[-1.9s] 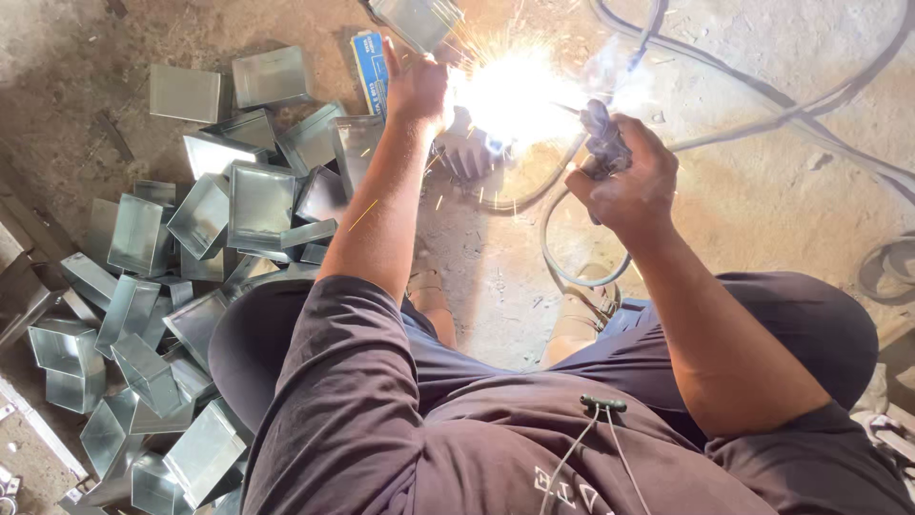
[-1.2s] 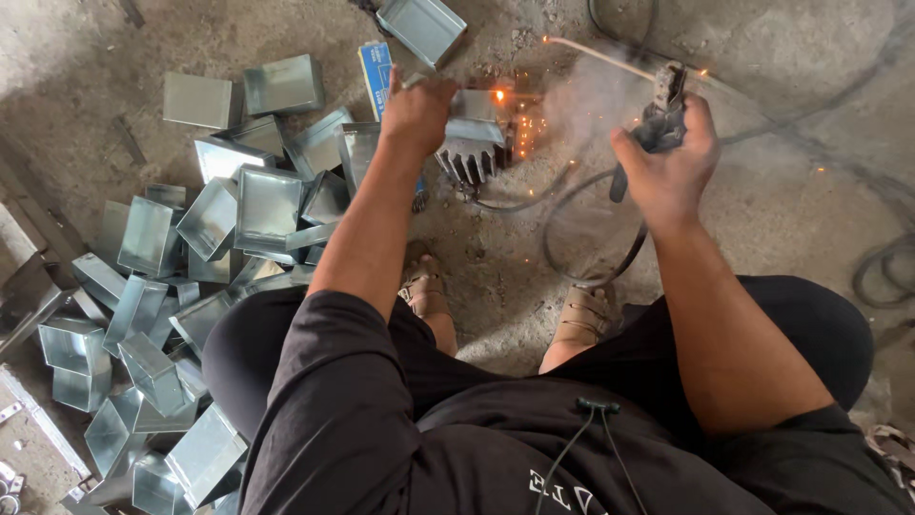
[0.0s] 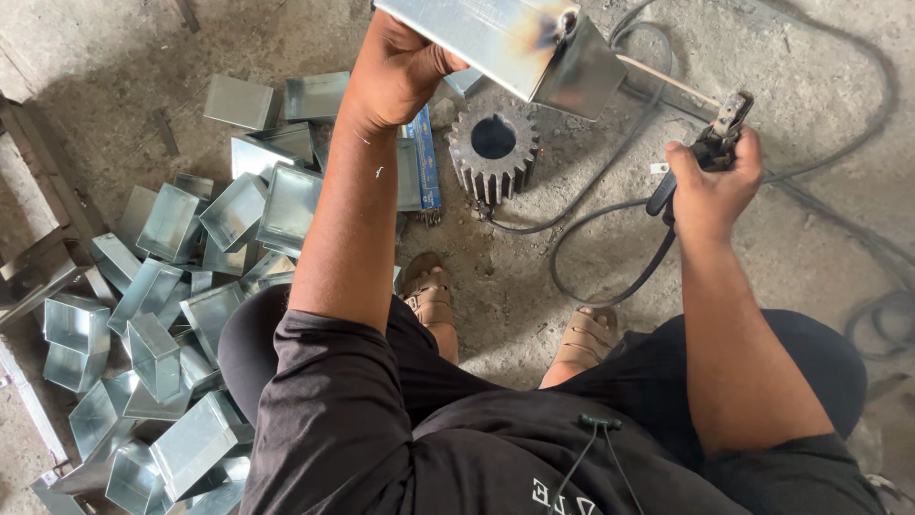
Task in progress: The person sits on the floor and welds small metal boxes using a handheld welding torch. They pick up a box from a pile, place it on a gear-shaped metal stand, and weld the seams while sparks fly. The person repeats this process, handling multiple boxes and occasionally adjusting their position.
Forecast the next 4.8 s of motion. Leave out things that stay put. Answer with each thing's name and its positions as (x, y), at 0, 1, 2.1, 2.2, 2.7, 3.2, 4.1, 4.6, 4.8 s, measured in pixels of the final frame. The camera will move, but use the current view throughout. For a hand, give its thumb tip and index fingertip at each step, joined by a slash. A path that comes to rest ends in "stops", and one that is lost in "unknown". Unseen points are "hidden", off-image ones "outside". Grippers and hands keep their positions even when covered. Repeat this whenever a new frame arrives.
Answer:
welding electrode holder with rod: (712, 146) (782, 154) (628, 178) (631, 178) (672, 160) (673, 169) (676, 170) (678, 167) (697, 164)
small galvanized metal box: (508, 43) outside hidden hidden hidden hidden hidden hidden hidden
small galvanized metal box: (405, 175) hidden (398, 171) (400, 161) (469, 162) (488, 160) (481, 130) (491, 129) (501, 121)
left hand: (471, 62)/(476, 23) outside (406, 216)/(399, 206) (411, 196)/(408, 190) (535, 169)/(532, 154) (459, 141)/(459, 130) (473, 144)/(486, 118) (475, 173)/(504, 98) (499, 168)/(492, 84)
right hand: (675, 146)/(711, 135) (756, 139)/(786, 138) (596, 188)/(625, 171) (599, 187)/(626, 170) (638, 167)/(668, 144) (639, 177)/(670, 165) (638, 178)/(676, 165) (640, 174)/(675, 163) (661, 168)/(692, 161)

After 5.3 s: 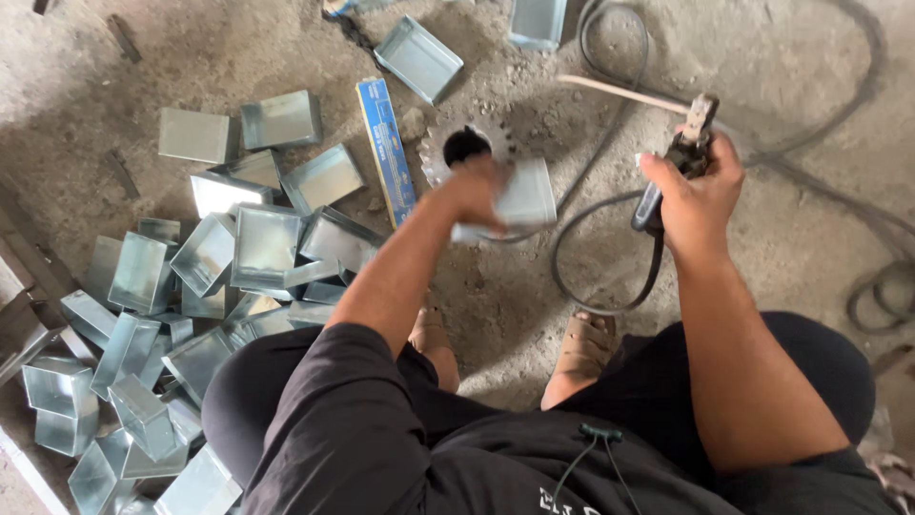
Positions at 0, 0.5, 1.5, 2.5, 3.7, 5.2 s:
welding electrode holder with rod: (683, 154) (697, 156) (694, 153) (606, 165) (599, 176) (626, 163)
small galvanized metal box: (510, 200) (502, 156) (483, 165) (460, 136) (467, 129) (468, 131)
left hand: (509, 237)/(516, 163) (503, 194)/(477, 122) (465, 173)/(458, 154) (434, 149)/(436, 128) (438, 132)/(444, 112) (428, 128)/(440, 110)
right hand: (649, 160)/(676, 139) (664, 157)/(691, 137) (664, 150)/(689, 129) (572, 190)/(608, 169) (571, 199)/(600, 182) (592, 178)/(628, 169)

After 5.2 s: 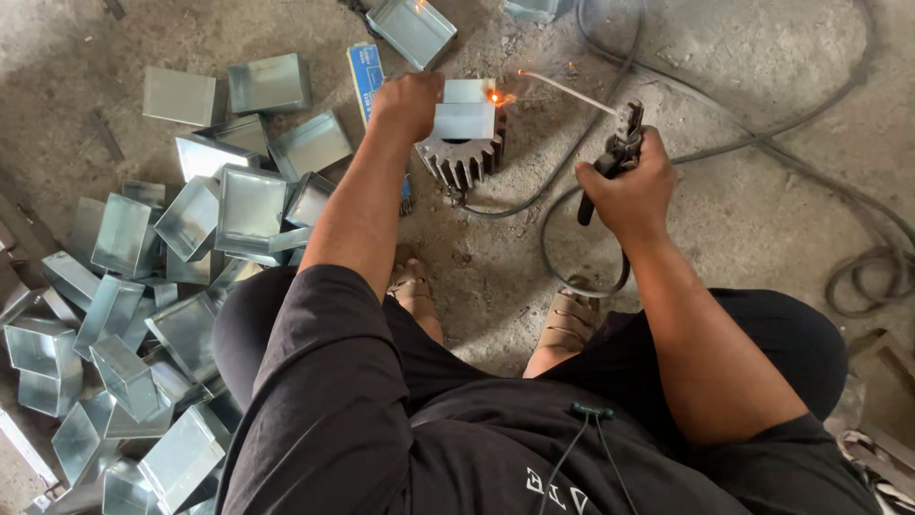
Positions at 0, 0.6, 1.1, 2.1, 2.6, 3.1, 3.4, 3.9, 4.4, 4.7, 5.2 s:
welding electrode holder with rod: (618, 150) (619, 151) (603, 152) (587, 163) (597, 156) (639, 137) (633, 141) (630, 138) (596, 163) stops
small galvanized metal box: (462, 110) (460, 130) (467, 119) (468, 122) (471, 114) (450, 125) (442, 130) (456, 123) (463, 112) stops
left hand: (421, 105)/(434, 86) (440, 140)/(447, 124) (430, 119)/(442, 102) (425, 122)/(438, 105) (430, 118)/(435, 102) (428, 159)/(438, 152) (431, 152)/(403, 149) (432, 131)/(449, 93) (436, 120)/(439, 92) (436, 119)/(439, 92) (434, 123)/(436, 99)
right hand: (583, 163)/(619, 156) (587, 167)/(619, 159) (572, 168)/(608, 156) (558, 180)/(586, 155) (567, 173)/(596, 152) (599, 148)/(631, 137) (597, 153)/(631, 147) (591, 153)/(629, 146) (565, 179)/(595, 162) stops

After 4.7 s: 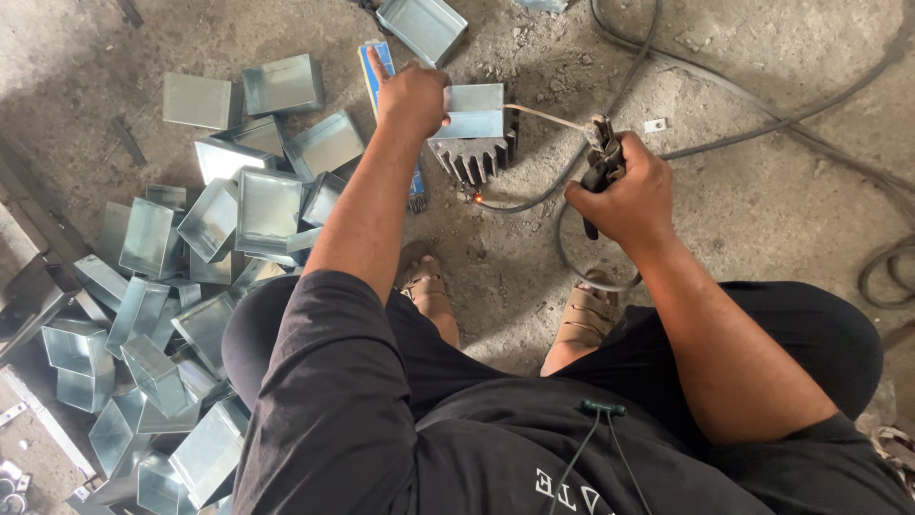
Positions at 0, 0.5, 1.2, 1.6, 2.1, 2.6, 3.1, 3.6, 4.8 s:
welding electrode holder with rod: (602, 162) (600, 165) (601, 159) (621, 148) (629, 150) (624, 151) (606, 155) (596, 157) (593, 157)
small galvanized metal box: (470, 112) (471, 115) (471, 113) (470, 112) (455, 123) (471, 106) stops
left hand: (442, 121)/(444, 94) (441, 125)/(442, 101) (431, 100)/(439, 92) (445, 115)/(436, 69) (433, 160)/(443, 148) (438, 90)/(444, 78) (438, 104)/(453, 103) (440, 105)/(454, 102) (444, 97)/(452, 103)
right hand: (571, 183)/(602, 167) (570, 183)/(600, 167) (575, 177)/(606, 162) (585, 167)/(624, 147) (594, 164)/(633, 155) (588, 167)/(625, 151) (578, 171)/(609, 152) (565, 173)/(600, 158) (562, 175)/(591, 155)

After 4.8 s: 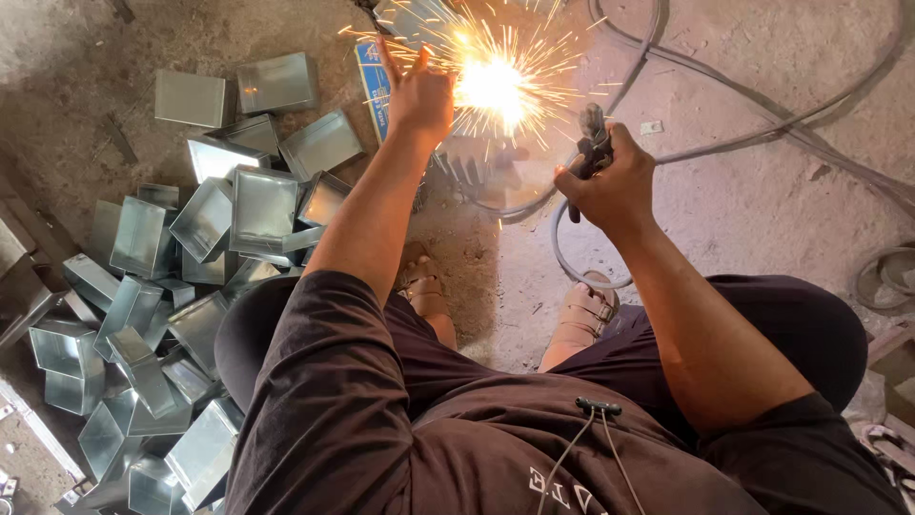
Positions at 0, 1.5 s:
welding electrode holder with rod: (590, 149) (677, 124)
right hand: (560, 167)/(589, 147) (684, 89)/(682, 99)

